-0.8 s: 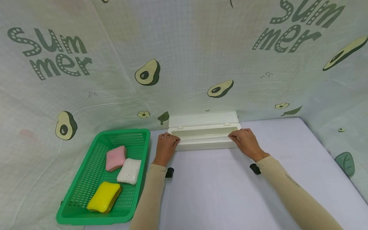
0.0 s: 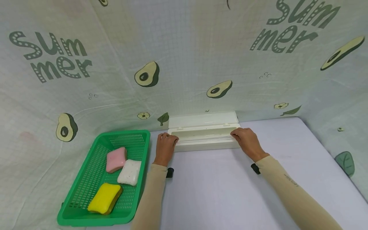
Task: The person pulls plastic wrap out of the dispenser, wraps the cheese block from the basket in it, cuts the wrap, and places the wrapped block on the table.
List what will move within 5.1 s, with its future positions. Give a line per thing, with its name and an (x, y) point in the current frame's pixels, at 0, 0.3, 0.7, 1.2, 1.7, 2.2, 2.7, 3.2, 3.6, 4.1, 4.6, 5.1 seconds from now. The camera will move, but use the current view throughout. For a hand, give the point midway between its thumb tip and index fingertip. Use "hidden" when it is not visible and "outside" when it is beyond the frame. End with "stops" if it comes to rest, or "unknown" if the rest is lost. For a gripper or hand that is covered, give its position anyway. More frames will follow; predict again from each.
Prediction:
left hand: (178, 141) (178, 140) (176, 137) (176, 140) (177, 142) (176, 144) (175, 144) (175, 146) (176, 149) stops
right hand: (235, 136) (236, 136) (238, 134) (238, 134) (239, 138) (242, 141) (244, 142) (244, 144) (244, 149) (246, 149) (248, 147) (249, 146)

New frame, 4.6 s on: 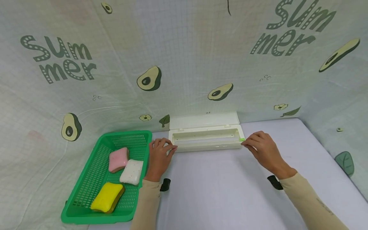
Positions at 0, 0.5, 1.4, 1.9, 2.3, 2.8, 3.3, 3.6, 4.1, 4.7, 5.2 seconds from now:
left hand: (176, 149) (176, 149) (176, 149) (175, 148) (174, 147) (173, 146) (171, 146) (170, 145) (169, 144) (167, 142) (166, 140)
right hand: (248, 147) (250, 147) (253, 147) (254, 146) (255, 144) (257, 144) (259, 142) (260, 139) (261, 136) (266, 136) (270, 134)

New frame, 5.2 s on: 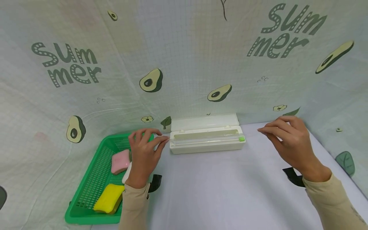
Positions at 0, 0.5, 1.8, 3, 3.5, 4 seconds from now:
clear plastic wrap: (210, 136) (211, 133) (212, 125) (211, 118) (213, 121) (214, 150)
left hand: (167, 140) (166, 137) (162, 122) (157, 109) (159, 117) (164, 164)
right hand: (266, 132) (268, 126) (273, 109) (276, 93) (281, 100) (283, 166)

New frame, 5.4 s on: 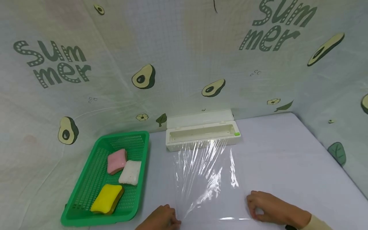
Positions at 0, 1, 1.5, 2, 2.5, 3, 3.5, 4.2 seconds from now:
white cheese block: (130, 172) (130, 172) (130, 172) (133, 173) (133, 171) (127, 164) (130, 154) (167, 164)
left hand: outside (136, 169) (134, 171) (137, 175) (136, 173) (127, 163) (125, 153) (168, 166)

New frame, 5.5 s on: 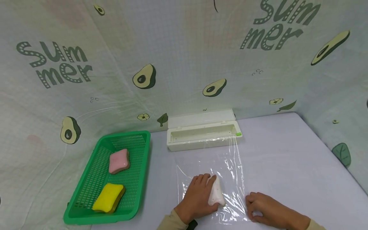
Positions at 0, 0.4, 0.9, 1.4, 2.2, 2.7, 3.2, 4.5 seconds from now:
clear plastic wrap: (210, 180) (210, 180) (210, 180) (210, 180) (209, 178) (209, 172) stops
left hand: (218, 192) (219, 192) (204, 189) (189, 223) (186, 216) (184, 203) (186, 203) (207, 191)
right hand: (253, 227) (254, 226) (254, 226) (253, 226) (255, 222) (249, 196) (244, 189) (217, 187)

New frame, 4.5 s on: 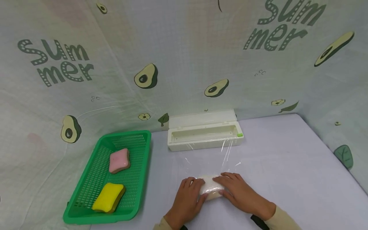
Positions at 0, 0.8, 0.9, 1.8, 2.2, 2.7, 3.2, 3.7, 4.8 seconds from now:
clear plastic wrap: (209, 171) (208, 162) (208, 161) (206, 160) (206, 159) (205, 157) (205, 157) (205, 157) (211, 156)
white cheese block: (211, 188) (211, 173) (210, 172) (206, 166) (205, 164) (203, 161) (204, 160) (204, 160) (207, 159)
left hand: (208, 192) (206, 175) (206, 173) (203, 168) (204, 167) (203, 164) stops
right hand: (218, 188) (215, 167) (213, 166) (211, 167) (211, 165) (210, 163) (209, 162) (209, 162) (241, 135)

